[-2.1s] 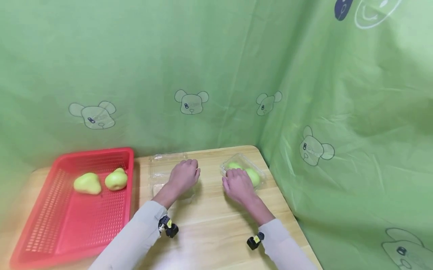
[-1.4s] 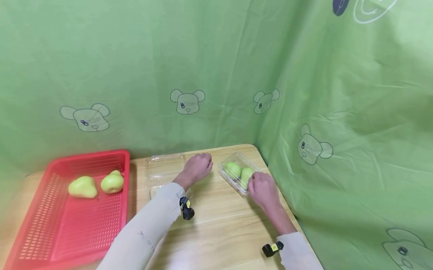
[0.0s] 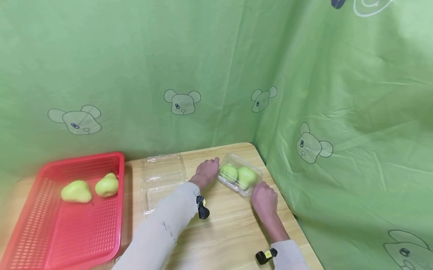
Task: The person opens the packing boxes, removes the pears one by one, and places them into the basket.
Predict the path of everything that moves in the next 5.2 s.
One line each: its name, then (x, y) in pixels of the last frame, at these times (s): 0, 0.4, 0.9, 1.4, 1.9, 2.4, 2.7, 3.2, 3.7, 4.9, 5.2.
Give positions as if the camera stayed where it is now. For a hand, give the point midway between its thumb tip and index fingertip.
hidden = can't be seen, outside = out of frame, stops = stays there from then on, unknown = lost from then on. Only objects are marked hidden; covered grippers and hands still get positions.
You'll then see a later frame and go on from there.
clear plastic clamshell box with two pears: (239, 175) (238, 175) (237, 176) (234, 179) (231, 183) (228, 187) (227, 190) (225, 192) (222, 195) (220, 199) (220, 199)
left hand: (226, 165) (228, 163) (227, 168) (222, 175) (219, 181) (217, 188) (216, 192) (216, 194) (215, 196) (208, 201) (209, 203)
right hand: (268, 189) (268, 187) (269, 185) (266, 185) (264, 186) (261, 186) (260, 186) (258, 186) (255, 188) (253, 192) (253, 191)

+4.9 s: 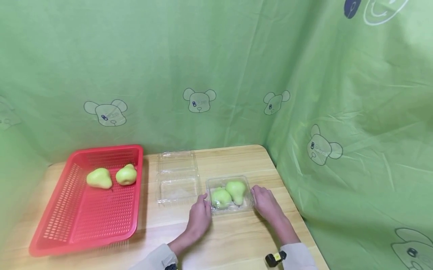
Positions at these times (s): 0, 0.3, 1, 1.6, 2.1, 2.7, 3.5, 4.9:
left hand: (218, 197) (219, 198) (224, 205) (228, 207) (228, 207) (230, 205) stops
right hand: (262, 191) (262, 190) (263, 189) (268, 192) (265, 196) (252, 202) (245, 203) (244, 204)

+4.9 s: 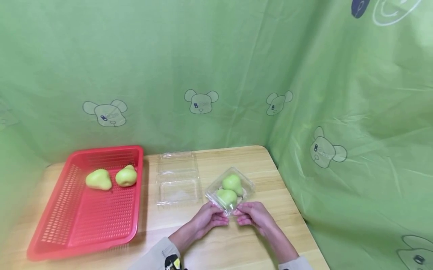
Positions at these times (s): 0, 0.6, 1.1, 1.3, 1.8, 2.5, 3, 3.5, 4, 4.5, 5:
left hand: (234, 206) (233, 205) (233, 206) (232, 207) (232, 208) (230, 204) (230, 204) (232, 202) (233, 199) (231, 197) (230, 197)
right hand: (246, 207) (251, 204) (254, 201) (254, 201) (253, 201) (257, 201) (262, 199) (258, 202) (251, 206) (244, 208) (241, 210)

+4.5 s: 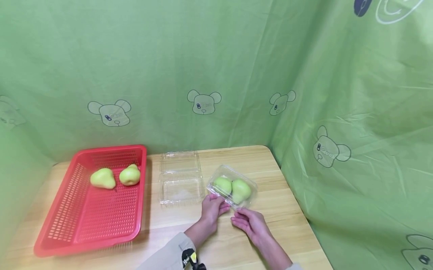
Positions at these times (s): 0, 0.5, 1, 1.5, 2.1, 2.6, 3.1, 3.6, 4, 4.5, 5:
right hand: (246, 208) (243, 209) (246, 212) (255, 211) (259, 207) (262, 202) (260, 202) (257, 203) (256, 205) stops

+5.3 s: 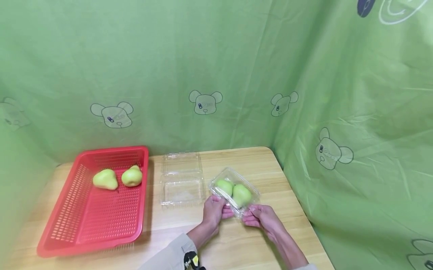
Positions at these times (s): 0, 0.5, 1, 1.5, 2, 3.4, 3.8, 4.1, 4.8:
right hand: (257, 208) (257, 205) (258, 203) (259, 201) (260, 201) (264, 197) (267, 193) (268, 189) (272, 178)

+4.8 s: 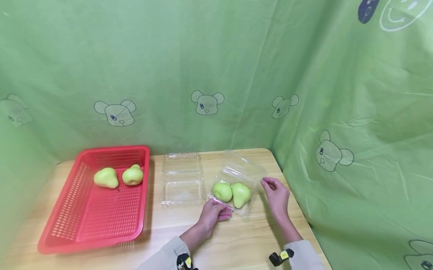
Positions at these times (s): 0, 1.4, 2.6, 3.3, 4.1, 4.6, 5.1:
right hand: (272, 179) (271, 174) (268, 182) (269, 184) (266, 189) stops

